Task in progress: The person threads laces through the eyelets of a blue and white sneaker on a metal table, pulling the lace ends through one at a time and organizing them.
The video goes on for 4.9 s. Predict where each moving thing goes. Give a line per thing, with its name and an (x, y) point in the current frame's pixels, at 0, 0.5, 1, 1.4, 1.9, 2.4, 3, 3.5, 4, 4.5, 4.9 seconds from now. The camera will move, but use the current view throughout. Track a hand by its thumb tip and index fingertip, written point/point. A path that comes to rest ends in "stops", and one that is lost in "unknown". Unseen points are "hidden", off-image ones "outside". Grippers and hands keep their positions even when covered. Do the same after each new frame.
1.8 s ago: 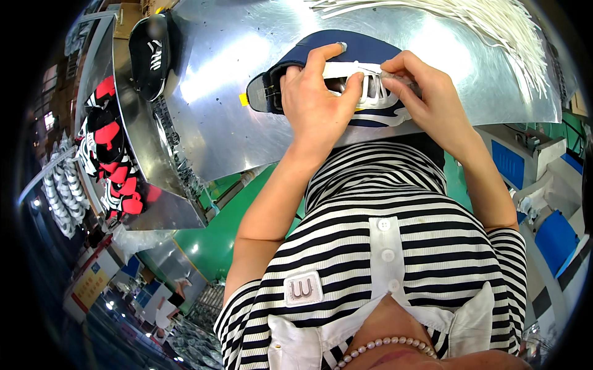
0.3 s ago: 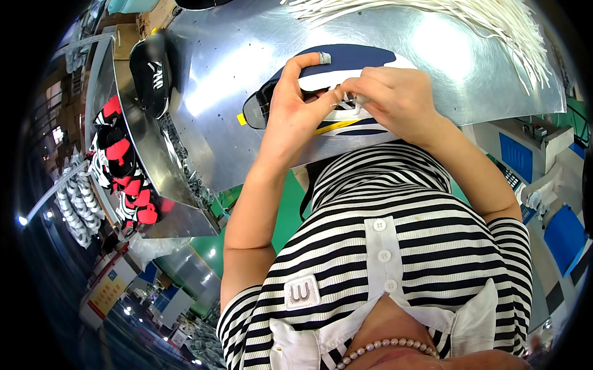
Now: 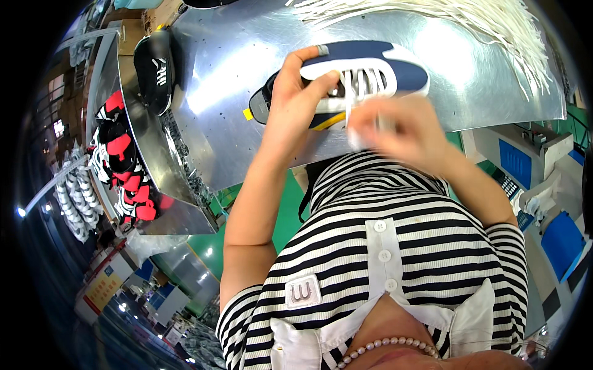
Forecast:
navy and white sneaker upper: (341, 83) (342, 80) (340, 82) (341, 81) (341, 80) (348, 94) (267, 103) (161, 81) (172, 72) stops
navy and white sneaker upper: hidden hidden hidden hidden hidden hidden hidden hidden hidden (269, 7) (227, 12)
white shoelace: (357, 91) (362, 81) (357, 76) (363, 75) (357, 73) (375, 95) (309, 97) (168, 83) (176, 69) stops
lacing hook with wrapped handle: (385, 123) (411, 114) (382, 83) (386, 111) (393, 84) (398, 58) hidden hidden outside hidden outside
nested stack of sneaker uppers: hidden hidden hidden hidden hidden hidden outside outside outside outside (244, 22)
left hand: (335, 73)/(323, 52) (341, 115)/(327, 87) (355, 108)/(342, 93) (358, 105)/(341, 89) (359, 111)/(358, 96) (349, 133)/(340, 120) (230, 125)/(225, 112) (186, 39)/(162, 43) (260, 8)/outside outside outside
right hand: (358, 145)/(355, 139) (385, 117)/(384, 109) (353, 85)/(358, 89) (378, 110)/(385, 109) (364, 99)/(370, 98) (388, 61)/(389, 51) (343, 71)/(333, 70) (391, 72)/(385, 69) outside unknown

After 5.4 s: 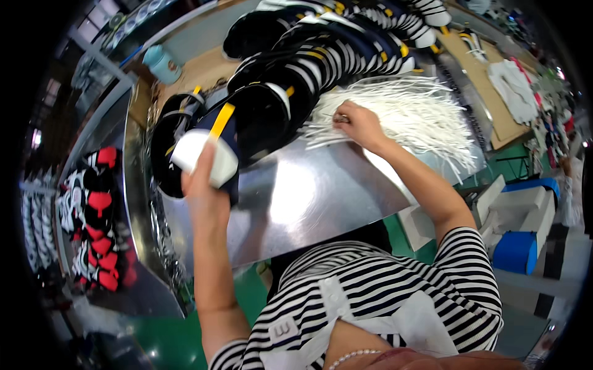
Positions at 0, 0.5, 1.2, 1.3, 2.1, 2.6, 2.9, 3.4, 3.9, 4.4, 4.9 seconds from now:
navy and white sneaker upper: (211, 153) (291, 194) (306, 190) (305, 187) (294, 192) (292, 201) (288, 202) (288, 191) (285, 180) (300, 185) (296, 186)
white shoelace: hidden (427, 223) (333, 194) (333, 191) (329, 214) (325, 205) (321, 212) (320, 215) (320, 215) (358, 209) (324, 190)
lacing hook with wrapped handle: (343, 117) (345, 138) (347, 179) (348, 182) (340, 197) (347, 184) (349, 180) (354, 170) (345, 186) (377, 227) (332, 155)
left hand: (214, 136)/(215, 127) (227, 210)/(219, 197) (301, 165)/(322, 177) (301, 165)/(321, 176) (315, 195)/(315, 193) (317, 204)/(316, 191) (313, 202)/(316, 195) (293, 197)/(291, 187) (299, 200)/(293, 189) (297, 198)/(288, 185) (313, 191)/(304, 190)
right hand: (338, 123)/(339, 117) (472, 174)/(466, 176) (328, 181)/(324, 183) (328, 185)/(325, 186) (338, 199)/(340, 194) (330, 195)/(336, 186) (317, 194)/(323, 186) (331, 185)/(336, 164) (329, 186)/(330, 184) (362, 232)/(359, 229) (316, 166)/(320, 161)

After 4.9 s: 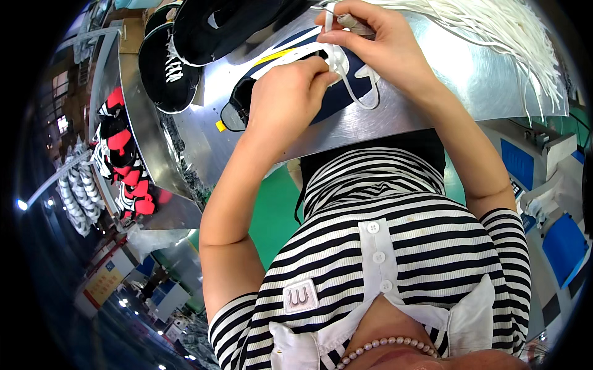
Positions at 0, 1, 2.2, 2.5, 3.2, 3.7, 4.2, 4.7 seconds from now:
navy and white sneaker upper: (306, 69) (307, 70) (305, 79) (311, 79) (334, 63) (345, 67) (326, 76) (334, 77)
white shoelace: (343, 74) (327, 44) (336, 120) (337, 115) (344, 125) (373, 75) (366, 90) (371, 95)
lacing hook with wrapped handle: (355, 24) hidden (393, 52) (389, 56) (421, 42) (398, 50) (379, 58) (393, 73)
left hand: (333, 75)/(322, 74) (338, 86)/(340, 74) (302, 70)/(304, 69) (311, 76)/(312, 75) (289, 129)/(289, 123) (349, 51)/(342, 42) (349, 63)/(347, 71) (351, 70)/(344, 60)
right hand: (330, 39)/(337, 33) (344, 80)/(349, 66) (361, 56)/(377, 45) (359, 61)/(371, 51) (406, 42)/(416, 36) (370, 54)/(365, 47) (360, 65)/(367, 37) (380, 74)/(384, 70)

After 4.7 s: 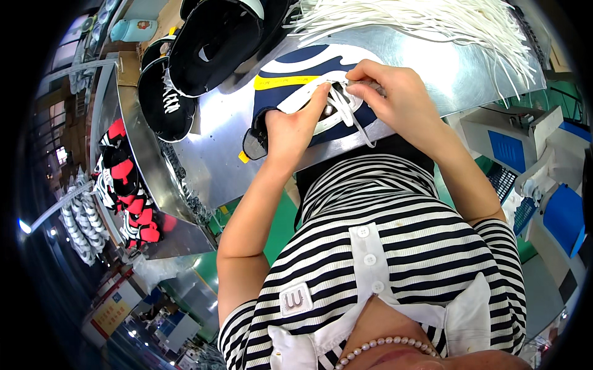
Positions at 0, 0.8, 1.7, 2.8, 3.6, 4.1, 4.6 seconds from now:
navy and white sneaker upper: (313, 95) (309, 99) (307, 108) (301, 106) (300, 119) stops
white shoelace: (345, 106) (346, 102) (331, 101) (326, 102) (324, 130) (338, 131) (342, 137)
lacing hook with wrapped handle: (363, 84) (336, 63) hidden (343, 118) (326, 115) (331, 100) (340, 111)
left hand: (327, 87)/(321, 79) (326, 100)/(320, 88) (322, 132)/(315, 128) (319, 129)/(308, 122) (315, 144)/(313, 143) (315, 148)/(316, 144) (320, 147)/(318, 143)
right hand: (352, 87)/(355, 82) (331, 65)/(330, 60) (334, 56)/(331, 49) (340, 121)/(347, 112) (323, 118)/(319, 110) (328, 117)/(319, 106) (331, 125)/(324, 113)

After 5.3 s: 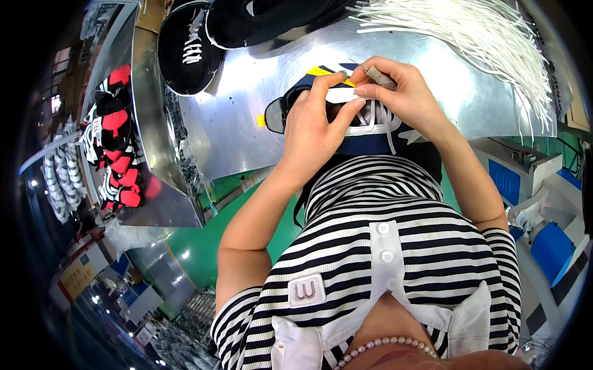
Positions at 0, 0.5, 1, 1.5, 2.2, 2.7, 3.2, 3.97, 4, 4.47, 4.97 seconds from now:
navy and white sneaker upper: (350, 109) (349, 106) (349, 102) (360, 95) (361, 64) (347, 75) (346, 76) (347, 85) (350, 85) (347, 96) (360, 94)
white shoelace: (375, 116) (373, 114) (378, 111) (381, 97) (388, 88) (384, 69) (376, 70) (377, 76) (378, 79) (364, 111) (401, 99)
lacing hook with wrapped handle: (379, 77) (387, 99) (411, 94) (433, 90) (422, 100) (409, 81) (400, 67) (378, 85) (377, 86) (366, 96) (377, 81)
left hand: (357, 105)/(339, 81) (351, 105)/(338, 81) (346, 106)/(340, 78) (351, 124)/(331, 87) (378, 102)/(374, 87) (358, 94)/(355, 83) (370, 97)/(358, 85) (371, 109)/(362, 99) (370, 110)/(362, 101) (357, 117)/(359, 112) (370, 123)/(373, 113)
right hand: (359, 89)/(355, 79) (379, 103)/(383, 96) (390, 98)/(394, 84) (407, 90)/(414, 87) (401, 101)/(401, 105) (386, 87)/(387, 77) (386, 70)/(392, 55) (376, 103)/(384, 96) (384, 109)/(392, 100) (379, 109)/(373, 93) unknown

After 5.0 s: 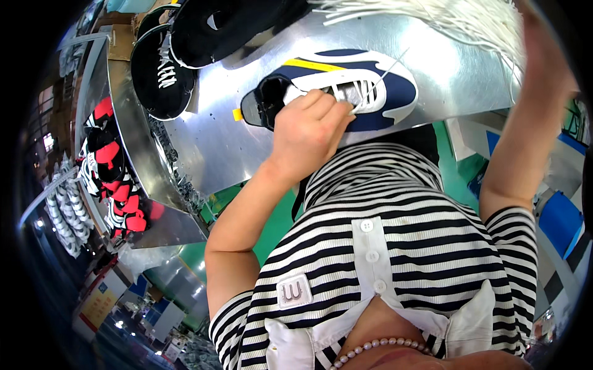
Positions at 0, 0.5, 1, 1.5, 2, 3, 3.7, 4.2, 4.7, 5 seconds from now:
navy and white sneaker upper: (332, 91) (320, 100) (320, 101) (321, 102) (320, 95) (327, 91) (319, 91) (318, 91) (326, 94) (329, 105)
white shoelace: (369, 91) (343, 95) (350, 101) (345, 107) (345, 93) (343, 99) (342, 87) (343, 82) (350, 85) (360, 102)
lacing hook with wrapped handle: (347, 74) (357, 53) (371, 74) (369, 73) (368, 72) (377, 134) (375, 99) (362, 111) (371, 77) (376, 57)
left hand: (348, 118)/(348, 108) (323, 83)/(293, 65) (336, 90)/(303, 72) (332, 95)/(312, 73) (323, 89)/(291, 61) (317, 75)/(307, 59) (329, 119)/(317, 103) (337, 111)/(320, 101) (341, 121)/(333, 100) (342, 140)/(335, 122)

